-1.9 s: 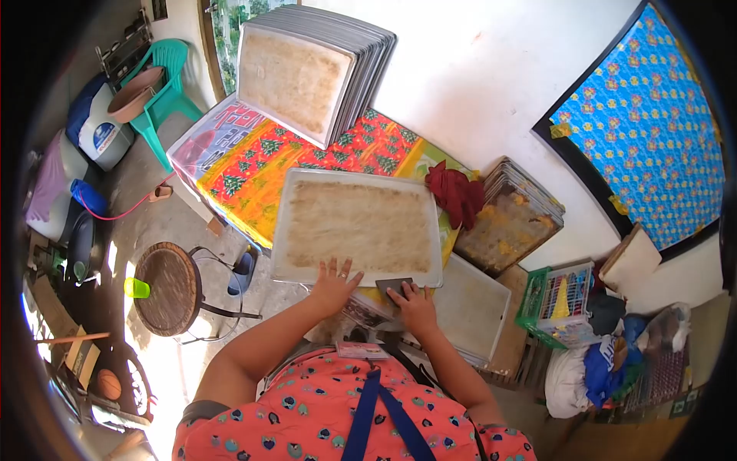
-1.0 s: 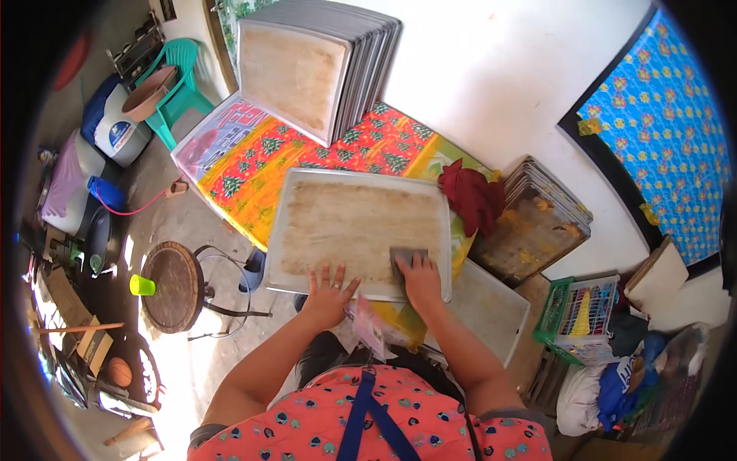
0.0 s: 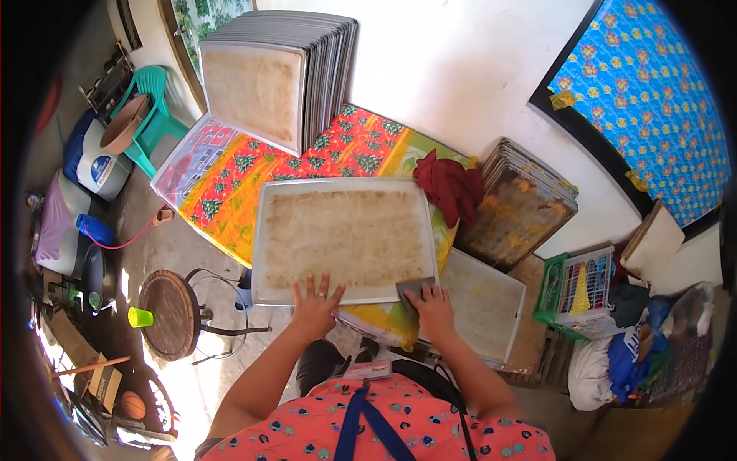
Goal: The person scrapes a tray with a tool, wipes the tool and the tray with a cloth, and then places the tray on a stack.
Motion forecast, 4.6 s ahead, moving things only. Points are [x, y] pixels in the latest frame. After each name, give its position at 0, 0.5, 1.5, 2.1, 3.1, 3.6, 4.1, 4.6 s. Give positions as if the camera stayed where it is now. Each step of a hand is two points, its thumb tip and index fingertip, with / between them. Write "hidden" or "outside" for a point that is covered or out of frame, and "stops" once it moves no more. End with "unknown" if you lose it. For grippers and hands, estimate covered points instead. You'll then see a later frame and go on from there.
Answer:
stained metal baking tray: [344, 239] [340, 238] [334, 237] [336, 238] [335, 242] [328, 242] stops
dark square scraper: [416, 292] [408, 262] [388, 202] [370, 204] [348, 297] [332, 278] [330, 260] [366, 235]
left hand: [333, 315]/[343, 288] [334, 316]/[342, 286] [332, 317]/[342, 286] [332, 317]/[342, 285] [310, 318]/[321, 292] stops
right hand: [420, 305]/[408, 293] [414, 273]/[400, 261] [391, 212]/[381, 201] [370, 213]/[361, 201] [353, 306]/[336, 290] [331, 276]/[317, 264] [332, 262]/[317, 251] [371, 242]/[357, 227]

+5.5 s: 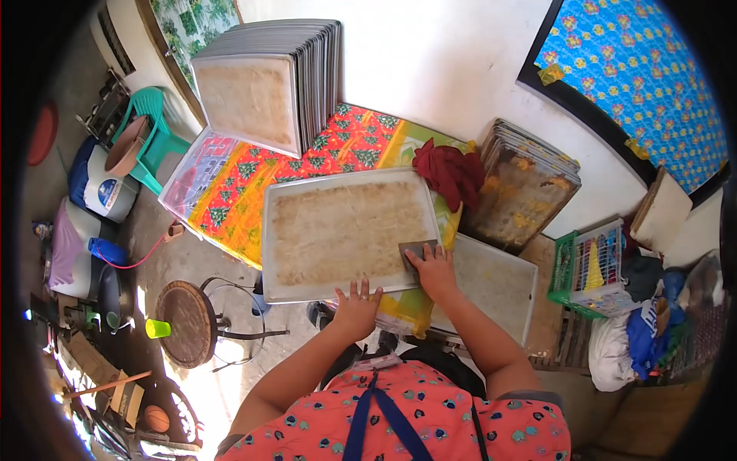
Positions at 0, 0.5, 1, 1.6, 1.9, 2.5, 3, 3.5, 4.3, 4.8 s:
dark square scraper: [419, 256] [435, 276] [451, 267] [438, 244] [452, 255] [326, 270] [372, 242] [394, 225] [372, 247] [321, 241]
right hand: [421, 269]/[409, 253] [449, 292]/[427, 274] [471, 270]/[445, 270] [447, 253]/[439, 240] [455, 254]/[454, 253] [326, 269]/[329, 269] [373, 242]/[375, 243] [394, 228]/[396, 229] [378, 255]/[361, 241] [326, 250]/[314, 240]

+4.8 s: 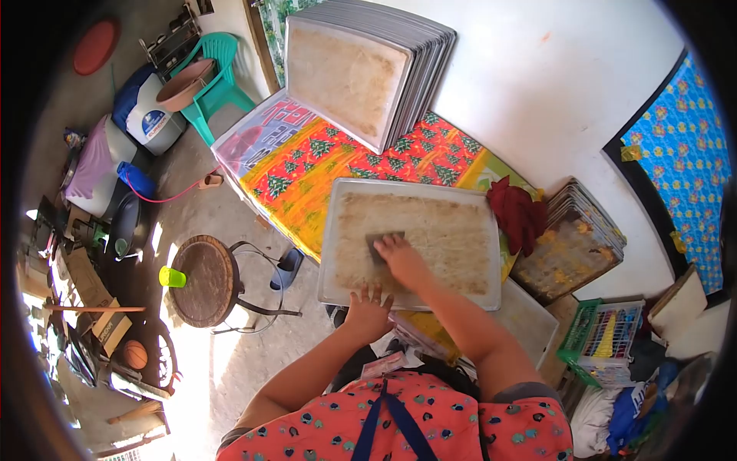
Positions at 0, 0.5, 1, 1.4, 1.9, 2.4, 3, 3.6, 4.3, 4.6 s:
dark square scraper: [386, 247] [381, 236] [368, 213] [360, 205] [353, 218] [372, 202] [439, 211] [470, 242] [383, 274] [414, 235]
left hand: [392, 325]/[390, 296] [391, 326]/[390, 296] [392, 327]/[389, 296] [392, 326]/[389, 297] [390, 325]/[389, 297] [389, 327]/[389, 298] [388, 322]/[389, 297] [389, 328]/[389, 297] [327, 303]/[333, 293] [329, 309]/[335, 297]
right hand: [388, 257]/[378, 243] [382, 245]/[374, 229] [366, 222]/[359, 208] [357, 217]/[353, 204] [347, 224]/[345, 214] [372, 210]/[366, 198] [434, 216]/[435, 204] [463, 247]/[468, 233] [383, 272]/[389, 274] [412, 228]/[411, 231]

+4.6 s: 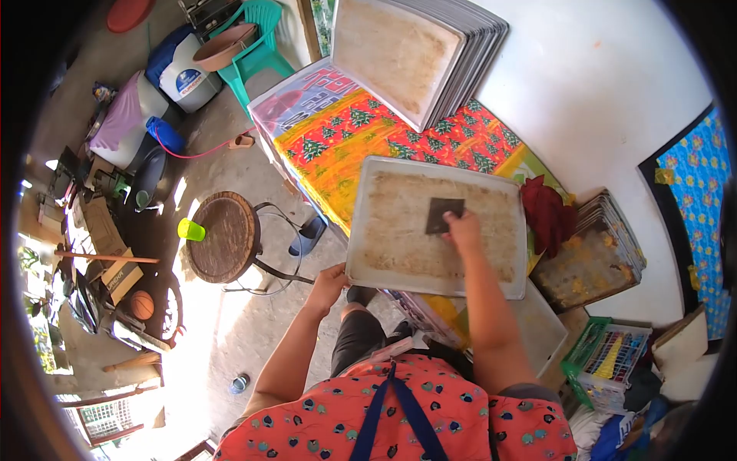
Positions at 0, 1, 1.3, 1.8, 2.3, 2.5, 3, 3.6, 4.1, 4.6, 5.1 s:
stained metal baking tray: [440, 227] [427, 214] [424, 215] [427, 217] [433, 219] [437, 222] [440, 225] [444, 229] [443, 229] stops
dark square scraper: [444, 217] [386, 185] [387, 195] [381, 221] [403, 233] [410, 244] [471, 252] [491, 274] [503, 278] [511, 268] [492, 253]
left hand: [349, 278]/[357, 267] [342, 264]/[349, 255] [332, 247]/[349, 259] [326, 247]/[347, 258] stops
right hand: [444, 209]/[442, 212] [386, 184]/[386, 170] [387, 197]/[388, 184] [375, 233]/[376, 218] [404, 232]/[405, 216] [411, 244]/[409, 228] [465, 257]/[466, 238] [494, 269]/[493, 250] [505, 275]/[505, 257] [511, 273]/[512, 254] [492, 253]/[496, 235]

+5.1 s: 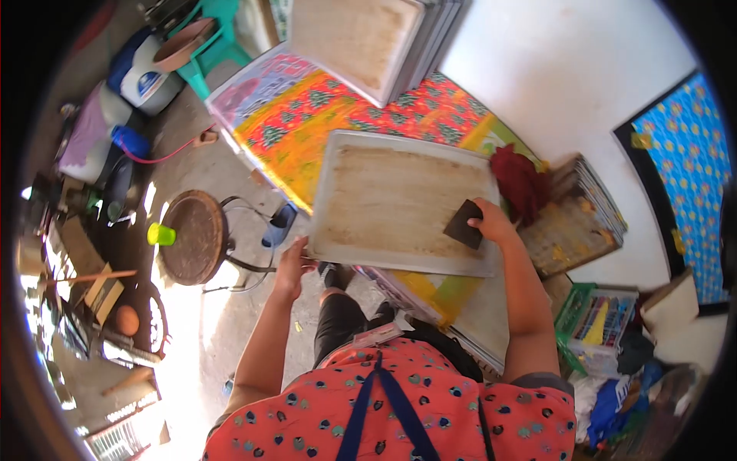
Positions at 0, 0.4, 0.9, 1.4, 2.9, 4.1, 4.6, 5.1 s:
stained metal baking tray: [407, 202] [396, 197] [391, 193] [392, 190] [405, 206] [403, 202] stops
dark square scraper: [465, 225] [377, 172] [336, 206] [376, 175] [504, 254] [480, 209] [360, 239] [339, 240]
right hand: [465, 225]/[468, 206] [376, 173]/[379, 155] [337, 198]/[331, 181] [379, 169]/[380, 152] [506, 254]/[512, 251] [481, 209]/[490, 206] [362, 238]/[369, 231] [342, 239]/[350, 232]

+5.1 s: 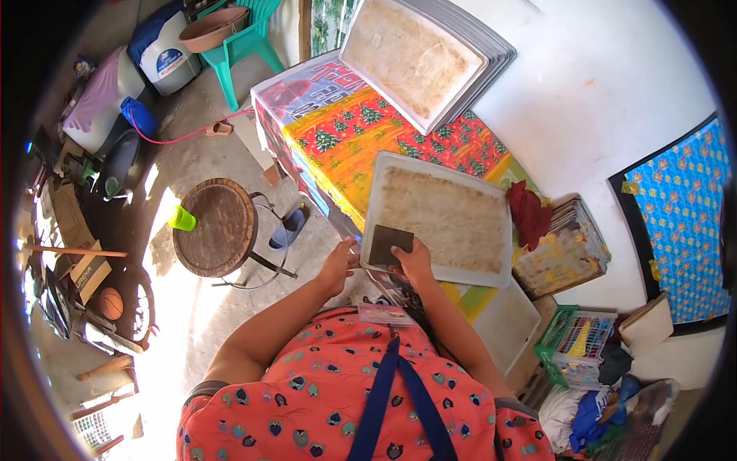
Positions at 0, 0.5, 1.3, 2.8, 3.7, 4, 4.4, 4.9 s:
right hand: [394, 246]/[399, 241] [398, 251]/[404, 247] [394, 238]/[399, 232] [389, 239]/[391, 233] [387, 240]/[389, 232] [385, 238]/[386, 229] [387, 238]/[388, 229] [404, 238]/[406, 230]

